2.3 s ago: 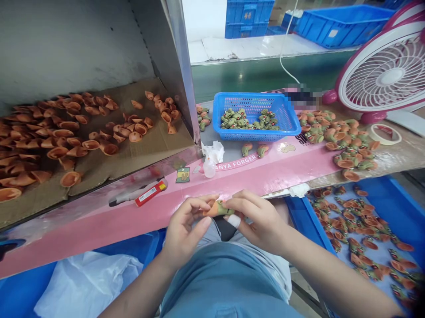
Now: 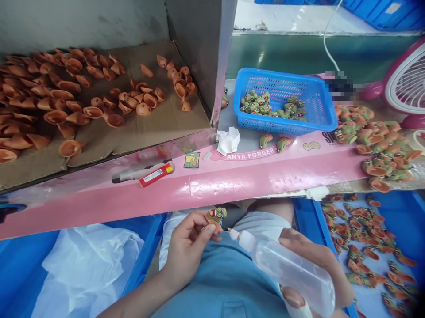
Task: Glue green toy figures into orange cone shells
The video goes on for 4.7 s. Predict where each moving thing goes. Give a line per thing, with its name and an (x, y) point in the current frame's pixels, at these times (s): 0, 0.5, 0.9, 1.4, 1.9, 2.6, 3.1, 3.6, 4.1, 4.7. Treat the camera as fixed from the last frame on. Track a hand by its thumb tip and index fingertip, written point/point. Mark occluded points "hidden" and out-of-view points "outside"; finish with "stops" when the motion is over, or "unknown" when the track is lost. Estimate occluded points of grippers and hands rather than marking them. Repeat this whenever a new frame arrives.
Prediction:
green toy figure with orange cone shell: (216, 218) (218, 221) (217, 221) (217, 221) (215, 220) (189, 190) (215, 204) (224, 223) (223, 229) (223, 231)
clear plastic glue bottle: (289, 270) (281, 267) (275, 265) (274, 262) (272, 260) (240, 157) (235, 157) stops
left hand: (213, 224)/(212, 231) (214, 229)/(213, 235) (214, 229)/(212, 235) (213, 229)/(214, 235) (212, 228)/(210, 234) (188, 194)/(186, 202) (209, 210)/(203, 218) (214, 224)/(210, 232) (214, 228)/(208, 238) (216, 231)/(210, 240)
right hand: (285, 290)/(285, 240) (277, 285)/(277, 240) (274, 280)/(275, 240) (271, 274)/(274, 240) (267, 273)/(270, 237) (235, 167)/(242, 154) (233, 210)/(229, 186) (233, 232)/(229, 217) (232, 235)/(224, 221) (232, 236)/(223, 224)

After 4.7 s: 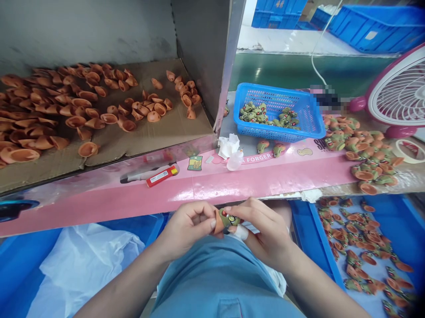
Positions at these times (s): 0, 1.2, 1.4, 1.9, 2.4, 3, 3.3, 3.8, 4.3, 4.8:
green toy figure with orange cone shell: (225, 221) (228, 219) (228, 219) (229, 214) (233, 210) (237, 213) (237, 211) (234, 207) stops
left hand: (219, 222)/(214, 229) (223, 217)/(219, 223) (225, 218)/(221, 225) (225, 213)/(219, 220) (220, 212)/(227, 203) (223, 216)/(232, 205) (224, 215)/(233, 205) (231, 216)/(228, 195) (227, 213)/(229, 196) (226, 209)/(229, 201)
right hand: (233, 225)/(225, 213) (242, 221)/(228, 210) (245, 221)/(230, 210) (244, 218)/(232, 207) (238, 217)/(240, 204) (242, 224)/(243, 208) (243, 221)/(243, 205) (244, 202)/(248, 208) (240, 215)/(239, 203) (242, 209)/(246, 222)

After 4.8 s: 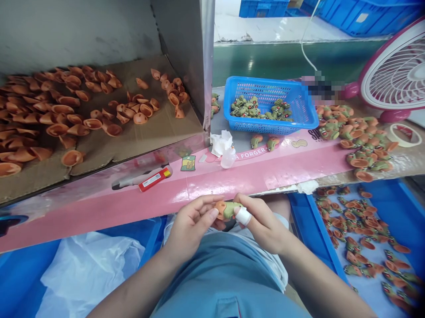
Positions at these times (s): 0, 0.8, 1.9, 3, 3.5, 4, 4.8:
green toy figure with orange cone shell: (227, 210) (216, 213) (221, 221) (195, 224) (199, 231) stops
clear plastic glue bottle: (228, 157) (228, 157) (228, 157) (239, 195) (243, 213) (252, 247) (244, 252)
left hand: (219, 210)/(222, 201) (236, 237)/(219, 205) (239, 239)/(224, 215) (211, 235)/(204, 218) (215, 246)/(205, 220) stops
right hand: (234, 209)/(241, 221) (220, 221)/(219, 232) (230, 218)/(219, 210) (244, 200)/(246, 187) unknown

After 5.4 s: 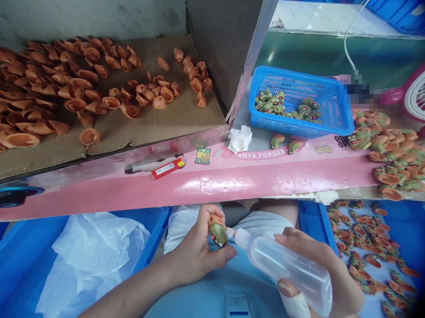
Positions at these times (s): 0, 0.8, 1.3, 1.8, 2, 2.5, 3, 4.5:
green toy figure with orange cone shell: (216, 227) (203, 195) (219, 202) (233, 203) (237, 205) (243, 216) (243, 223) (233, 179)
clear plastic glue bottle: (286, 268) (251, 156) stops
right hand: (281, 277)/(282, 237) (246, 164)/(255, 152) (236, 215)/(228, 202) (238, 213)/(234, 197) (243, 215)/(237, 199) (251, 224)/(244, 213) (251, 232)/(246, 221) (233, 180)/(233, 178)

